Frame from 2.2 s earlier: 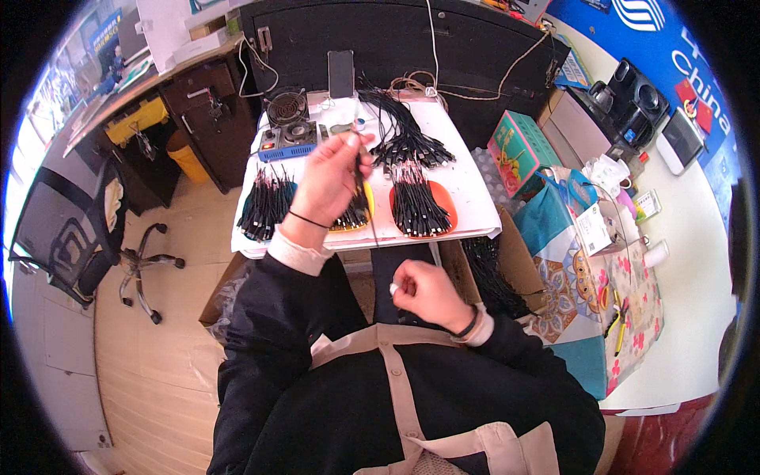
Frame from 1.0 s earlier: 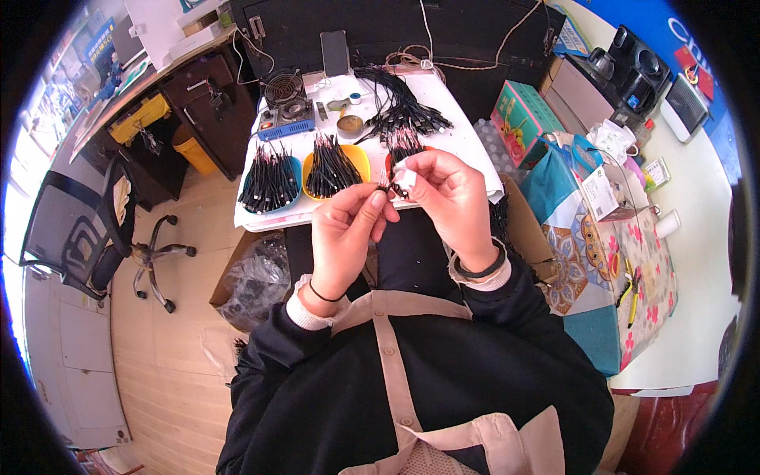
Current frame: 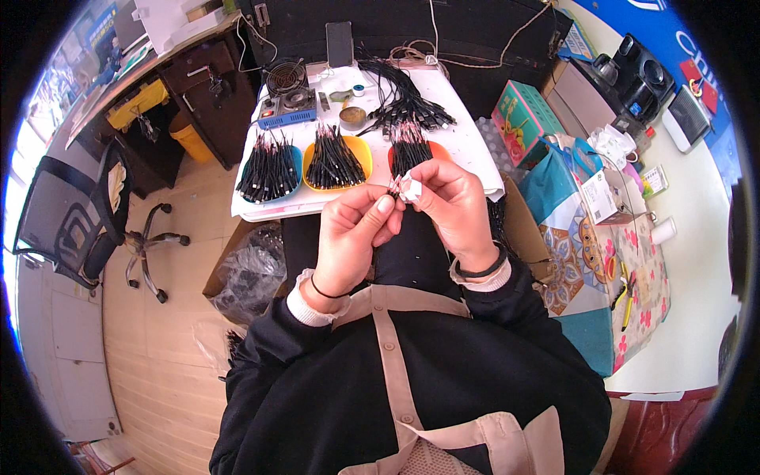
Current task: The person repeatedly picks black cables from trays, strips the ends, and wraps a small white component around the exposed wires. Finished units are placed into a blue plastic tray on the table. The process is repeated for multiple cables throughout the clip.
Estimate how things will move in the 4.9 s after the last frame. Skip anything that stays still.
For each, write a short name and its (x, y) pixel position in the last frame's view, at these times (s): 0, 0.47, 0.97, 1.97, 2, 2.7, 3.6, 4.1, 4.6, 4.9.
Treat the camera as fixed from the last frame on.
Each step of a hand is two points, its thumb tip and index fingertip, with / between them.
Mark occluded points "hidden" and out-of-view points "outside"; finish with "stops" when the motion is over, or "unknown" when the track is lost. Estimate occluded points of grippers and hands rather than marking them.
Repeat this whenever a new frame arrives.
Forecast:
black cable bundle: (394, 194) (399, 211) (395, 210) (400, 234) (400, 234) (403, 233) (403, 248) (396, 247) (392, 254) (400, 257)
left hand: (388, 197)/(401, 201) (394, 214)/(406, 221) (387, 217)/(397, 222) (392, 237)/(397, 249) (393, 237)/(397, 249) (391, 244)/(393, 236) (393, 251)/(398, 251) (389, 250)/(397, 252) (379, 255)/(389, 255) (391, 260)/(395, 255)
right hand: (411, 188)/(407, 182) (417, 195)/(400, 187) (409, 184)/(407, 194) (420, 233)/(413, 217) (420, 233)/(414, 217) (418, 231)/(420, 219) (417, 247)/(419, 233) (414, 244)/(415, 235) (412, 254)/(407, 236) (406, 252)/(407, 255)

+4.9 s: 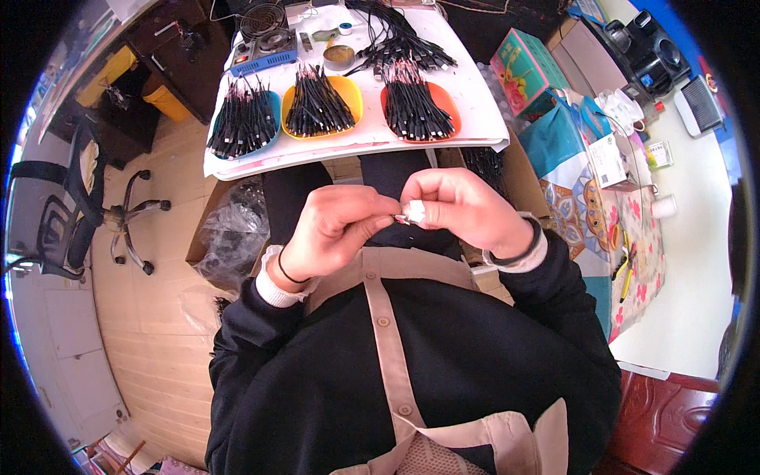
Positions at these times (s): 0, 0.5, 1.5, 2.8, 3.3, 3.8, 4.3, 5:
black cable bundle: (399, 218) (393, 214) (389, 216) (269, 152) (273, 153) (272, 177) (266, 183) (264, 129)
left hand: (389, 222)/(393, 215) (387, 215)/(395, 215) (381, 228)/(393, 218) (320, 61)/(320, 62) (318, 52)/(317, 51) (259, 48)/(254, 49) (260, 48)/(255, 49) (272, 46)/(273, 40)
right hand: (407, 213)/(407, 215) (413, 212)/(411, 201) (402, 218)/(404, 208) (355, 217)/(348, 215) (354, 215)/(347, 213) (352, 218)/(346, 218) (352, 217)/(346, 217) (357, 199)/(349, 196)

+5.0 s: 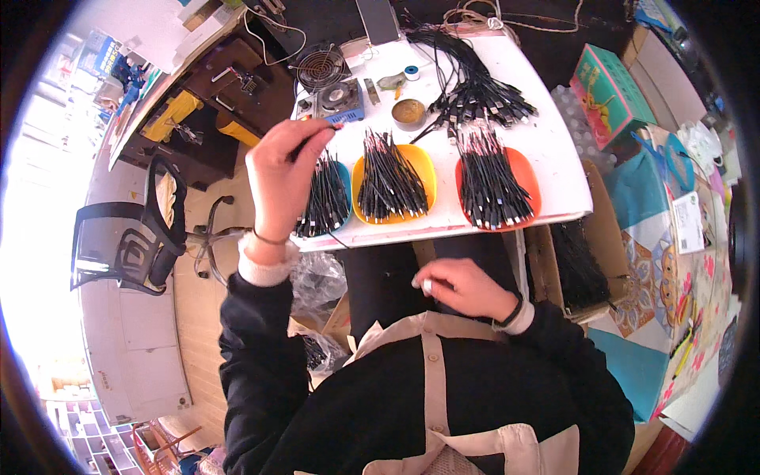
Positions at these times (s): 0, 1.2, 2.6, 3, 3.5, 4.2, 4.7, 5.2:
black cable bundle: (330, 233) (574, 235) hidden hidden hidden hidden hidden hidden
black cable bundle: hidden (312, 178) (296, 157) (347, 227) (408, 274) (421, 291) (425, 309) (424, 315)
left hand: (324, 135)/(324, 127) (315, 182)/(313, 180) (287, 142)/(290, 136) (342, 218)/(352, 211) (394, 265)/(406, 240) (416, 296)/(427, 289) (418, 310)/(424, 309) (412, 319)/(415, 321)
right hand: (429, 286)/(421, 281) (587, 200)/(583, 194) (412, 161)/(426, 158) (410, 149)/(420, 149) (416, 279)/(415, 270) (441, 284)/(437, 271) (444, 300)/(438, 288) (446, 307)/(440, 294)

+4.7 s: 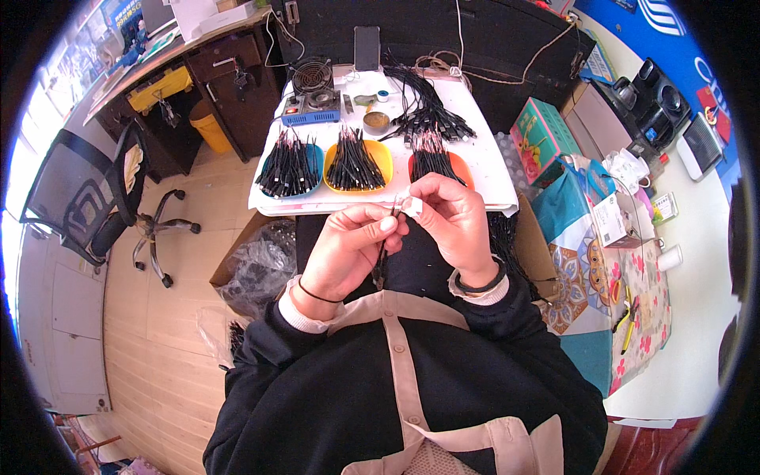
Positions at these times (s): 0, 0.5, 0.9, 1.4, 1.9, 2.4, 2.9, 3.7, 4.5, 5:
black cable bundle: (393, 217) (393, 221) (396, 224) (399, 229) (405, 233) (393, 209) (391, 212) (391, 213) (399, 187) (413, 204)
short black cable: hidden hidden hidden hidden hidden hidden hidden (440, 167) (425, 187) hidden
left hand: (387, 221)/(392, 219) (382, 225)/(386, 225) (386, 230)/(390, 230) (388, 233)/(396, 234) (401, 236)/(409, 229) (390, 214)/(400, 211) (388, 217)/(398, 214) (388, 217)/(397, 217) (397, 192)/(407, 188) (406, 208)/(417, 207)
right hand: (410, 204)/(405, 198) (411, 211)/(406, 203) (410, 216)/(408, 208) (411, 214)/(404, 209) (413, 215)/(398, 219) (454, 172)/(459, 173) (452, 166)/(454, 168) (451, 157)/(453, 159) (442, 164)/(443, 160) (423, 198)/(422, 194)

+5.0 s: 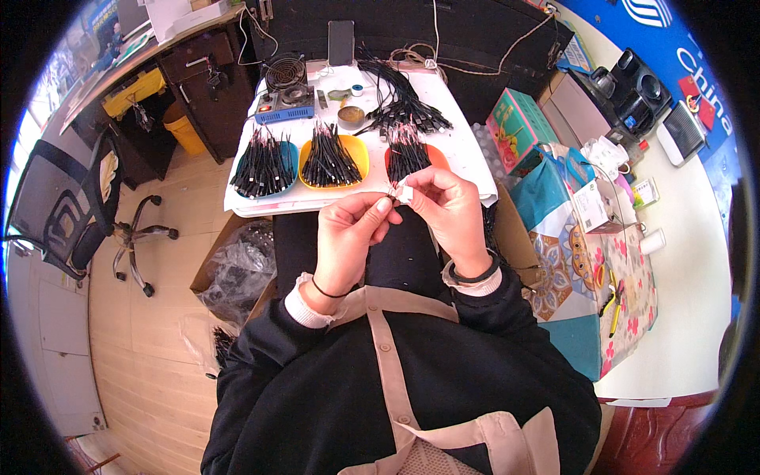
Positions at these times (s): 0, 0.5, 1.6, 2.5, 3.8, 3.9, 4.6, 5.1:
black cable bundle: (392, 197) (392, 203) (354, 205) (303, 118) (400, 201) (401, 203) (398, 219) (396, 224)
left hand: (385, 202)/(395, 200) (387, 209)/(399, 211) (351, 208)/(360, 212) (297, 103)/(313, 104) (391, 206)/(404, 207) (392, 207)/(405, 207) (393, 222)/(404, 220) (391, 230)/(397, 234)
right hand: (402, 191)/(401, 187) (407, 193)/(399, 192) (385, 105)/(392, 102) (346, 241)/(351, 233) (419, 193)/(411, 190) (420, 193)/(410, 189) (405, 203)/(398, 189) (403, 211)/(411, 224)

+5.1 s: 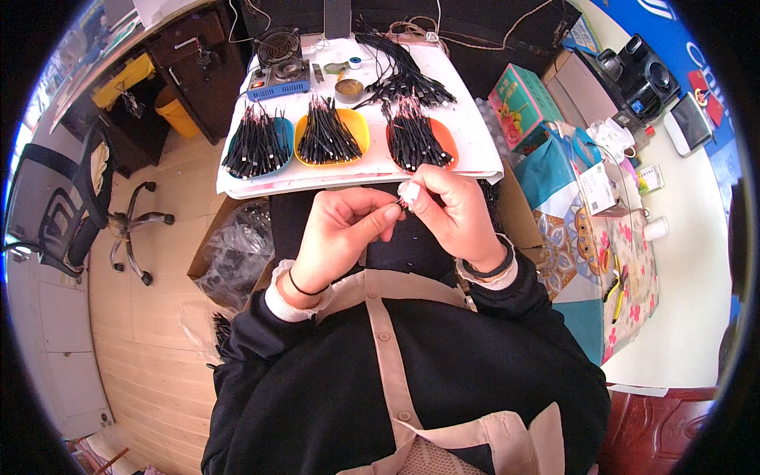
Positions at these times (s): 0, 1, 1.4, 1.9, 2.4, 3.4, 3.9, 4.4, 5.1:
black cable bundle: (401, 204) (404, 209) (405, 219) (399, 221) (400, 231) (394, 246) (396, 245) (395, 248) (397, 252)
left hand: (395, 211)/(402, 215) (384, 233)/(397, 209) (396, 230)/(398, 226) (392, 229)/(394, 232) (389, 238)/(394, 235) (384, 249)/(393, 247) (381, 245)/(386, 243) (388, 250)/(397, 245) (386, 247)/(401, 247)
right hand: (409, 190)/(417, 205) (411, 208)/(405, 216) (423, 224)/(425, 212) (417, 229)/(418, 212) (419, 226)/(418, 213) (413, 254)/(407, 231) (402, 239)/(397, 243) (409, 244)/(410, 234) (407, 249)/(410, 237)

